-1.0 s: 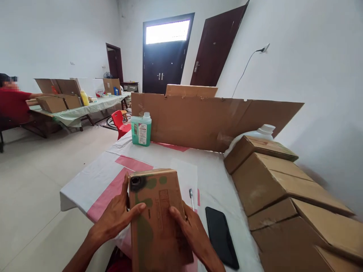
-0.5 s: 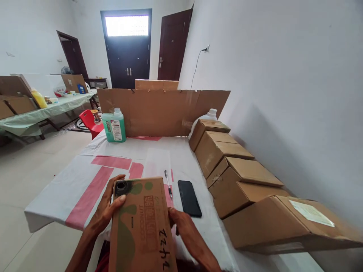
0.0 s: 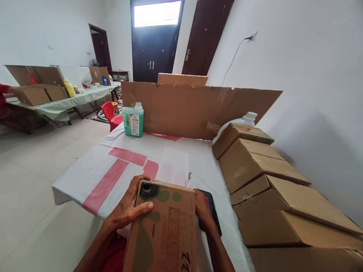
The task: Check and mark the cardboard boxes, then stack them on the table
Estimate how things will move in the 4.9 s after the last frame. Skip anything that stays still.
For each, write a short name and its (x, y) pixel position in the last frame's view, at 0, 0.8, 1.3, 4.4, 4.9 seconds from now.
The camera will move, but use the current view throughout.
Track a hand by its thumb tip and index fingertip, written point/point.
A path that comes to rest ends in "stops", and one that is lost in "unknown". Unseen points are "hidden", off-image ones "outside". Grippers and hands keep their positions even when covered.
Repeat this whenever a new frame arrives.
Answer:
coconut-print cardboard box: (163, 229) (166, 236) (170, 231) (165, 220) (163, 220)
ballpoint pen: (189, 181) (222, 183) (181, 182) hidden (182, 196)
left hand: (152, 203)/(150, 181) (155, 210)/(151, 184) (155, 202)/(149, 179) (152, 194)/(149, 178) (146, 177)/(149, 173)
right hand: (187, 184)/(191, 195) (196, 179)/(191, 183) (180, 197)/(184, 195) unknown

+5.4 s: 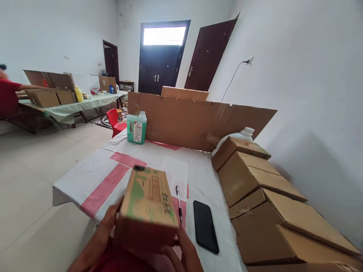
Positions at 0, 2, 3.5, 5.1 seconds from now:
coconut-print cardboard box: (147, 208) (129, 132) stops
narrow cardboard box with white label: hidden outside (140, 175) (155, 220)
ballpoint pen: (179, 204) (179, 204) (179, 204) (191, 202)
left hand: (116, 211)/(128, 202) outside/(276, 268) (121, 179)/(121, 176) (156, 202)/(152, 175)
right hand: (164, 238)/(165, 218) outside (153, 180)/(146, 168) (168, 192)/(165, 192)

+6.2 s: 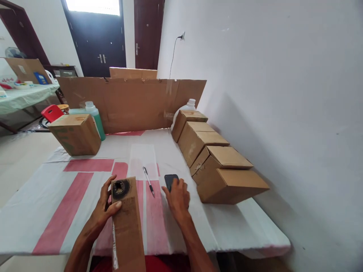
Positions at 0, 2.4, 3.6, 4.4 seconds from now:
narrow cardboard box with white label: (127, 224) (122, 225) (117, 223) (68, 154)
black smartphone: (172, 185) (149, 210) (177, 194) (177, 194)
left hand: (120, 197)/(115, 176) (116, 199)/(112, 177) (92, 243)/(109, 217) (62, 156)/(57, 154)
right hand: (164, 187)/(170, 183) (161, 190)/(135, 201) (133, 223)/(118, 218) (81, 163)/(80, 151)

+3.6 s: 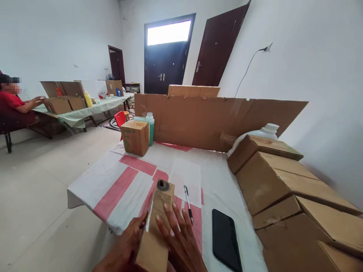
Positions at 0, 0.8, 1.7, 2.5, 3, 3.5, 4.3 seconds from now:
narrow cardboard box with white label: (155, 225) (129, 148) (128, 143) stops
flat square cardboard box: (340, 259) (340, 259) (340, 259) (198, 200) (161, 182) (172, 184) (165, 212)
left hand: (136, 228)/(148, 215) (126, 148)/(123, 146) (192, 206)/(177, 180) (168, 200)/(164, 183) (143, 196)/(141, 184) (169, 212)/(165, 180) (155, 191)/(151, 174)
right hand: (166, 237)/(158, 221) (135, 158)/(137, 149) outside (219, 238)/(212, 217) (174, 200)/(176, 189) (195, 202)/(188, 192) (183, 199)/(170, 201)

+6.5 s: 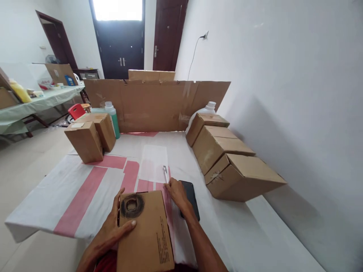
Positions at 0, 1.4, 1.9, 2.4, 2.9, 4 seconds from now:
flat square cardboard box: (145, 231) (161, 214) (160, 211) (151, 219) (143, 227) (142, 214)
black smartphone: (191, 199) (138, 231) (137, 229) (144, 228) (186, 195) (185, 192)
left hand: (135, 217)/(123, 189) (135, 225)/(129, 191) (130, 225)/(129, 193) unknown
right hand: (166, 182)/(168, 186) (151, 211)/(124, 229) (147, 212)/(124, 223) (152, 212)/(128, 223) (190, 187)/(184, 195) (180, 192)/(190, 191)

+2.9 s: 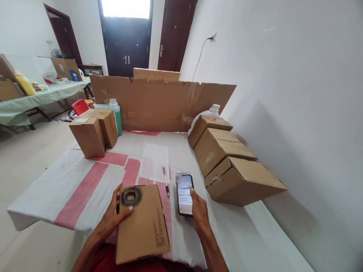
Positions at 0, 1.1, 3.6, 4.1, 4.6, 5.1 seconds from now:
flat square cardboard box: (142, 223) (140, 211) (80, 150) stops
small taped cardboard box: (243, 181) (243, 181) (250, 187) (124, 175) (136, 167) (145, 168)
left hand: (131, 203)/(122, 185) (129, 189)/(124, 179) (233, 194)/(218, 176) (100, 175)/(113, 170) (122, 196)/(119, 183) (147, 200)/(146, 178)
right hand: (189, 187)/(183, 195) (179, 191)/(188, 191) (262, 215)/(252, 203) (131, 218)/(139, 196) (146, 187)/(152, 173) (165, 169)/(156, 169)

